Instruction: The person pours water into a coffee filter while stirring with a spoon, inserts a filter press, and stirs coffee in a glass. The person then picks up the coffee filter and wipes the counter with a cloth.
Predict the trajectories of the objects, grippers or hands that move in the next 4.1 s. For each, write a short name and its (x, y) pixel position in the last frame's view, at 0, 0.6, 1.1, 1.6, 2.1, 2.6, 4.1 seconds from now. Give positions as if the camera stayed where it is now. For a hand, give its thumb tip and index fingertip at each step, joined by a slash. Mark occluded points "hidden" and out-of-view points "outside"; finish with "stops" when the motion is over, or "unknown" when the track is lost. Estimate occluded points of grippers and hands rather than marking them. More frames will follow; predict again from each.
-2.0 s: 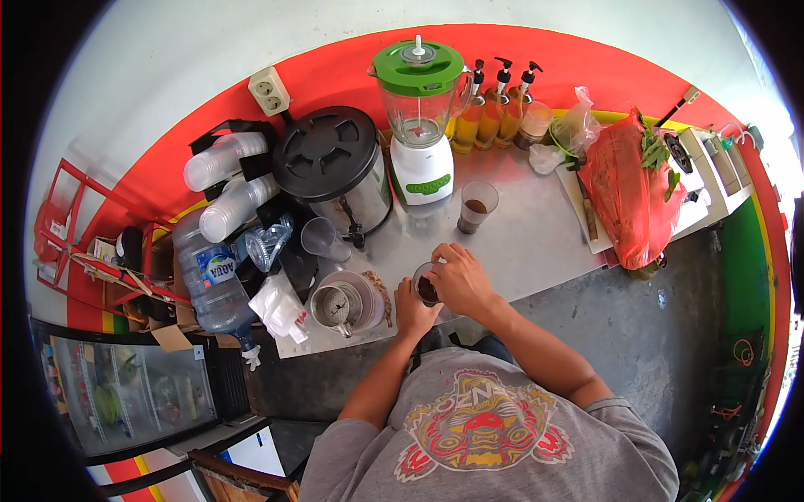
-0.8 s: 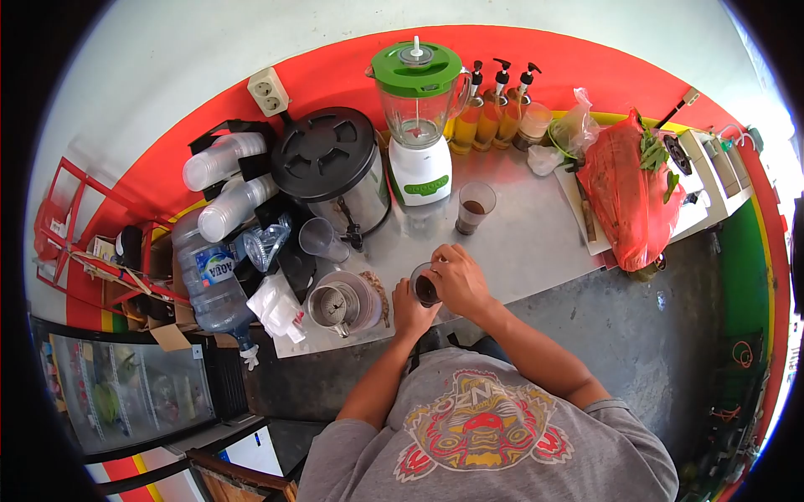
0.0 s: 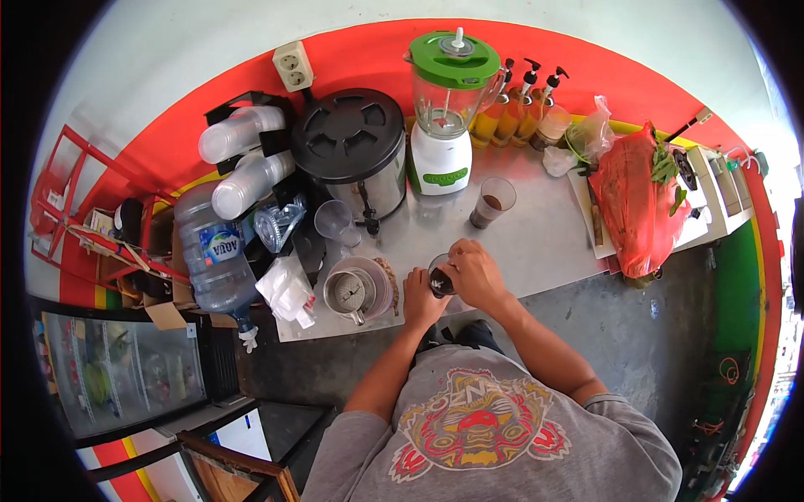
left hand: (451, 291)/(434, 275) (450, 294)/(432, 269) (462, 295)/(426, 260) (462, 298)/(426, 263) (462, 297)/(428, 262) (454, 284)/(421, 249) (453, 276)/(422, 241)
right hand: (444, 265)/(450, 265) (449, 271)/(454, 270) (447, 280)/(454, 275) (455, 268)/(462, 268) (451, 277)/(450, 274) (439, 262)/(440, 258) (434, 255)/(436, 253)

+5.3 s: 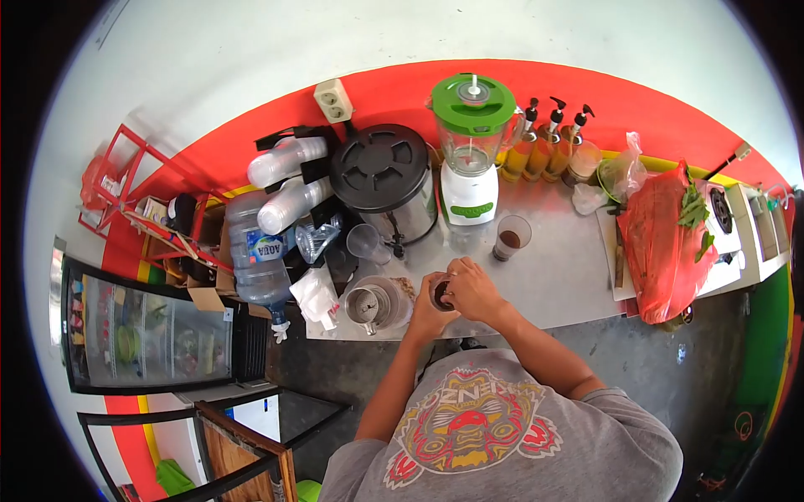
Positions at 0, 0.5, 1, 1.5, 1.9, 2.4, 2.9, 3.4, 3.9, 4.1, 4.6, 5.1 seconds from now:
left hand: (462, 313)/(445, 275) (457, 314)/(441, 275) (459, 310)/(439, 275) (463, 313)/(432, 269) (462, 312)/(439, 273) (460, 310)/(437, 274) (457, 316)/(434, 273) (452, 313)/(425, 274) (446, 321)/(429, 282) stops

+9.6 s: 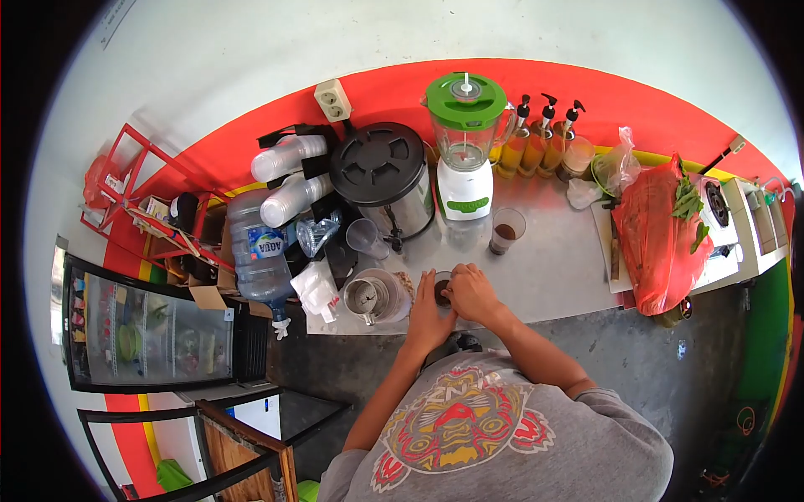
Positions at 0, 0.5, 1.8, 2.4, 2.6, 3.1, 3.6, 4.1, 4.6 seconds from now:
left hand: (458, 308)/(431, 271) (455, 307)/(432, 274) (456, 310)/(428, 279) (443, 313)/(427, 274) stops

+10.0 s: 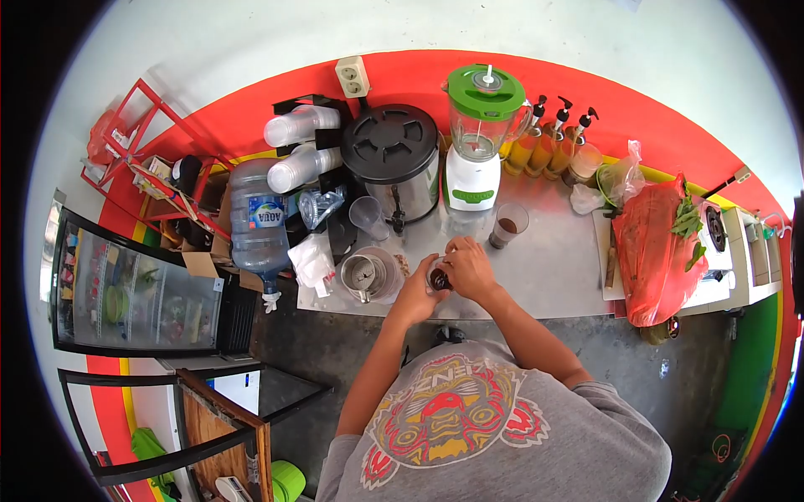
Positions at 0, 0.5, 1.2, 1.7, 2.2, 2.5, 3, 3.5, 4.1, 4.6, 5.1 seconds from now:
metal spoon: (443, 259) (447, 253) (445, 264) hidden hidden hidden (453, 263) (458, 271) (437, 264) stops
right hand: (440, 270)/(445, 270) (441, 271)/(446, 270) (444, 271)/(449, 270) (444, 271)/(450, 269) (441, 269)/(444, 266) (441, 269)/(444, 268) (450, 259)/(453, 259) (465, 261)/(468, 264) (437, 274)/(438, 270) stops

